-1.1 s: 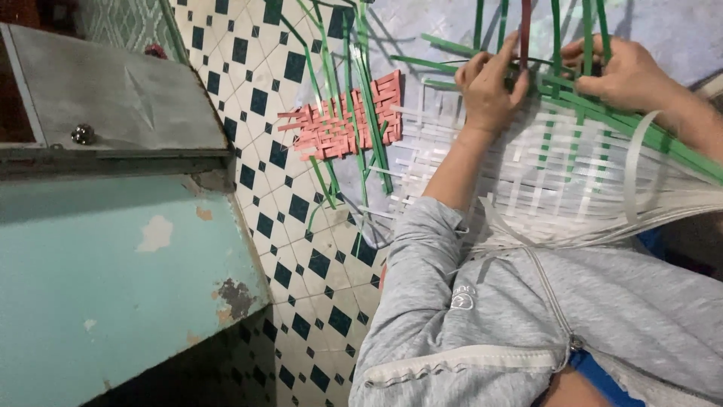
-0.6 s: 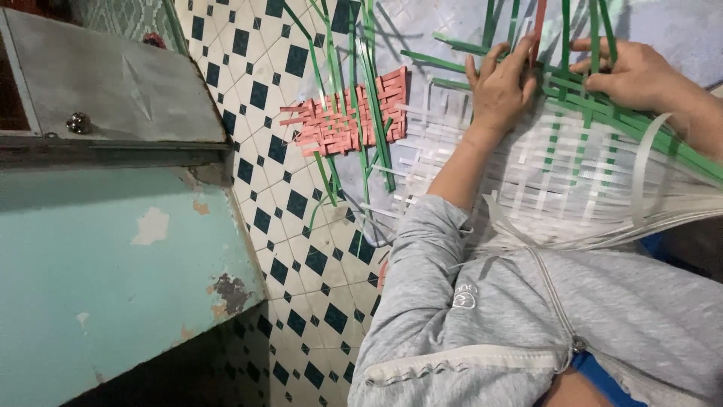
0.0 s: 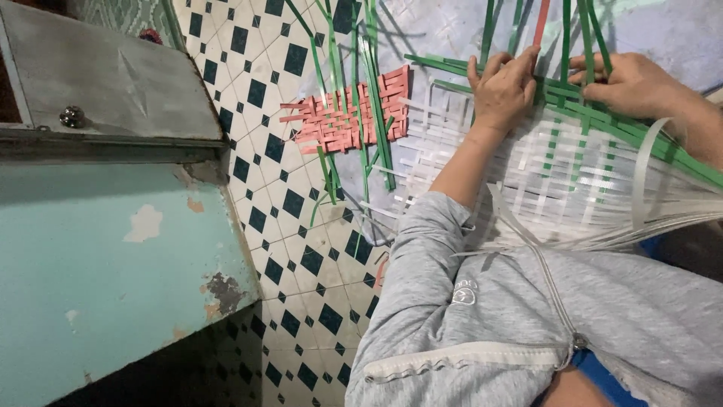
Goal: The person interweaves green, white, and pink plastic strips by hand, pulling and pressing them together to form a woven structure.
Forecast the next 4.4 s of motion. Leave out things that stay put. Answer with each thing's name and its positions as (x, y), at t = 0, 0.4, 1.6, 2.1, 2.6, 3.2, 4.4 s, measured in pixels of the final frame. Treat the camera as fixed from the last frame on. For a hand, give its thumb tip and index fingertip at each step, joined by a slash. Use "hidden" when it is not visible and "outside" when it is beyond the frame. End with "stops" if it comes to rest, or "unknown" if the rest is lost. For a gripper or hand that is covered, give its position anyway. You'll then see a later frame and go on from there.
green plastic strip: (535, 79) (535, 76) (531, 76) (525, 75) (523, 79) (521, 80) (528, 75)
left hand: (526, 77)/(533, 45) (524, 73)/(534, 48) (514, 76)/(520, 46) (504, 45)/(485, 19) (491, 47)/(489, 22) (485, 67)/(465, 53) (503, 47)/(497, 27)
right hand: (590, 95)/(576, 67) (589, 100)/(578, 71) (587, 104)/(572, 65) (589, 105)/(574, 74) (585, 109)/(570, 83) (584, 109)/(568, 81) (589, 105)/(572, 78)

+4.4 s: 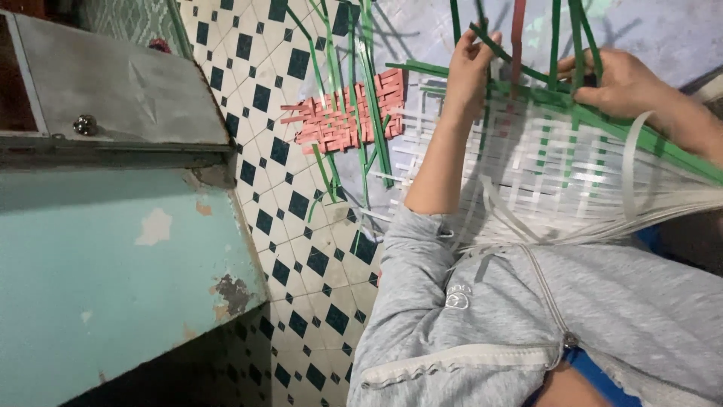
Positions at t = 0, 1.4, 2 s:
left hand: (496, 40)/(490, 21) (484, 58)/(470, 37) (494, 66)/(482, 47)

